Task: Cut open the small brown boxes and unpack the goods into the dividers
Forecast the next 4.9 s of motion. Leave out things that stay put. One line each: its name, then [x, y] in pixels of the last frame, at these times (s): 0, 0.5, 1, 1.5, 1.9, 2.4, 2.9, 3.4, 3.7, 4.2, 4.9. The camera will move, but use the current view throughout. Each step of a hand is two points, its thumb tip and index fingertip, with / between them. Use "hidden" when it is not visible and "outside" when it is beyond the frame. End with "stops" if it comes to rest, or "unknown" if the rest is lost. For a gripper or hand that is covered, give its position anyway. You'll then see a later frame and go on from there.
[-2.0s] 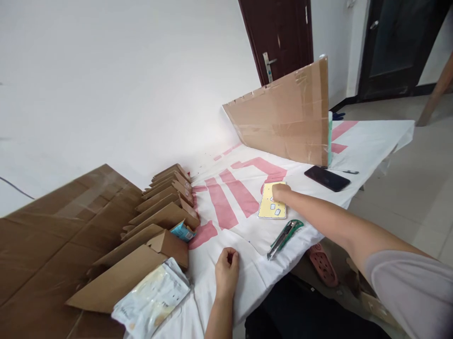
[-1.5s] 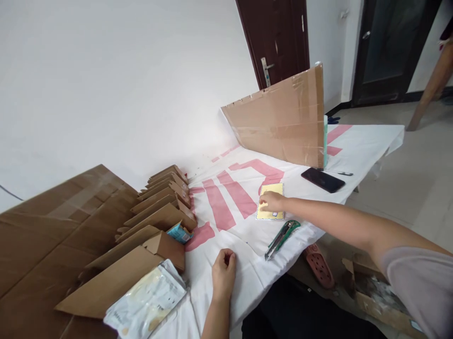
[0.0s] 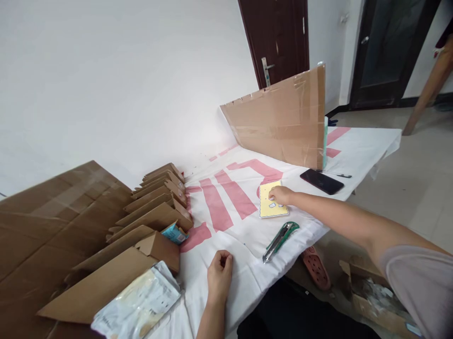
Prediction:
yellow spiral notebook: [273, 201] [273, 201] [274, 197] [284, 191] stops
small white blue-edged sticker: hidden hidden hidden hidden outside outside outside outside outside [222, 303] hidden
left hand: [231, 255]/[230, 257] [231, 254]/[230, 257] [231, 254]/[230, 258] [231, 255]/[231, 258] [230, 257]/[231, 258] [230, 258]/[231, 257] [194, 312]/[195, 310] outside [175, 336]/outside [219, 302]/[220, 305] [239, 291]/[238, 288]
right hand: [277, 199]/[271, 200] [277, 198]/[272, 199] [267, 217]/[261, 204] [271, 188]/[269, 187] [272, 197]/[271, 193] [260, 221]/[256, 211] [260, 223]/[257, 212] [260, 224]/[257, 213] [260, 221]/[257, 213] [233, 249]/[231, 251] [261, 219]/[263, 221]

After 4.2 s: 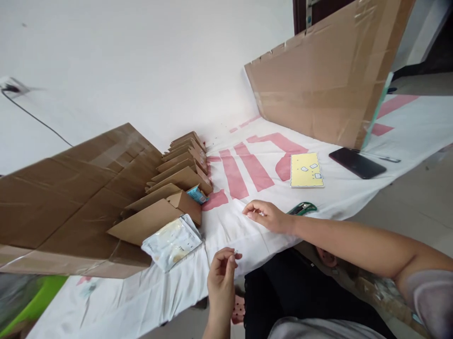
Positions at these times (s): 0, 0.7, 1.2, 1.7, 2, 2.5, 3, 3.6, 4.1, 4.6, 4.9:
small white blue-edged sticker: [235, 255] hidden hidden [263, 230] [257, 230] [257, 232] [264, 230] hidden hidden hidden hidden
left hand: [232, 254]/[233, 256] [250, 250]/[249, 247] [251, 249]/[250, 248] [261, 228]/[257, 226] [264, 230]/[251, 225] [258, 231]/[253, 231] [262, 235]/[254, 234] [259, 235]/[256, 236] [259, 235]/[257, 237] [260, 237]/[259, 239] [261, 246]/[261, 243]
right hand: [248, 215]/[245, 217] [277, 193]/[279, 195] [300, 181]/[301, 175] [252, 203]/[259, 204] [250, 225]/[257, 223] [257, 231]/[258, 226] [264, 226]/[262, 225] [301, 179]/[301, 177] [299, 180]/[301, 179] stops

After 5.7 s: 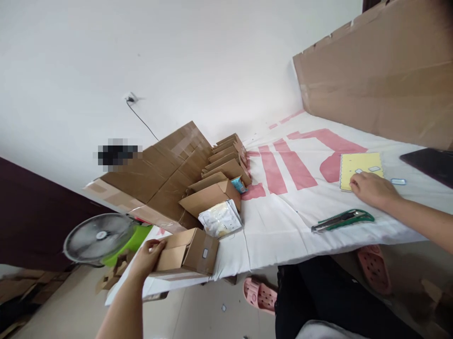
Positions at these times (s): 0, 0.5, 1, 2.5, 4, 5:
green utility knife: [343, 220] [343, 220] [343, 220] [253, 211] [332, 215] [332, 215]
small brown cardboard box: [183, 254] [198, 261] [247, 242] [274, 238] [275, 236] [273, 240]
left hand: [164, 239]/[160, 244] [179, 249]/[171, 251] [228, 226]/[224, 221] [240, 229]/[242, 213] [230, 223]/[242, 212] [239, 222]/[242, 212]
right hand: [351, 182]/[353, 186] [352, 182]/[353, 185] [348, 180]/[350, 184] [249, 212]/[250, 213] [285, 213]/[278, 205] [274, 218]/[264, 210]

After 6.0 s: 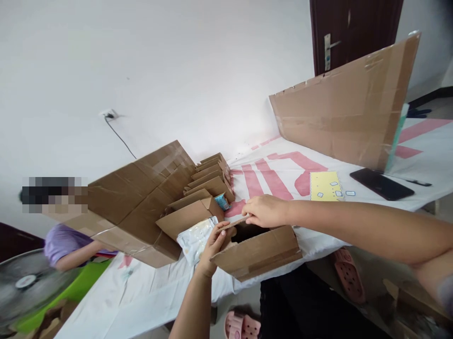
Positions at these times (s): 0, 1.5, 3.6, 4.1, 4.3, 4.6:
small brown cardboard box: [258, 247] [252, 243] [254, 268] [256, 265] [256, 264] [246, 253]
green drink carton with white cap: hidden hidden hidden [276, 267] [274, 262] [248, 218]
left hand: [225, 229]/[227, 224] [219, 243]/[221, 242] unknown
right hand: [248, 221]/[245, 219] [309, 233]/[303, 227] [302, 284]/[308, 279] [300, 283]/[303, 275] [298, 282]/[301, 271] [275, 248]/[277, 235]

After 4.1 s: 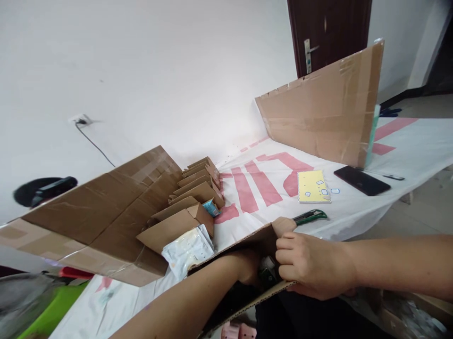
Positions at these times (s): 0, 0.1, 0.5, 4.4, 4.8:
small brown cardboard box: [244, 275] [244, 275] [234, 267] hidden [173, 251]
green drink carton with white cap: [268, 272] [266, 267] [236, 225] [220, 284] [220, 284]
white and yellow plastic pouch: [188, 250] [188, 250] hidden [176, 236] hidden
left hand: [261, 291]/[264, 264] [260, 289]/[258, 256] [237, 242]/[235, 224] unknown
right hand: [289, 289]/[292, 280] [287, 288]/[289, 277] [264, 255]/[266, 240] [192, 231]/[193, 201] [202, 223]/[196, 204]

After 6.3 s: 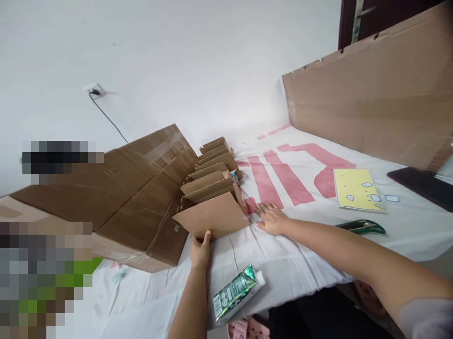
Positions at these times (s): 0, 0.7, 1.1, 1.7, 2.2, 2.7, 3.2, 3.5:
green drink carton with white cap: [237, 292] [245, 286] [234, 249] [219, 244] [211, 248] [213, 248] [205, 250] [207, 248]
left hand: [209, 231]/[203, 233] [244, 310]/[243, 267] [230, 260]/[234, 237] [254, 229]/[261, 215] [241, 241]/[246, 226] [211, 259]/[225, 248] [208, 255]/[183, 243] [210, 252]/[188, 239]

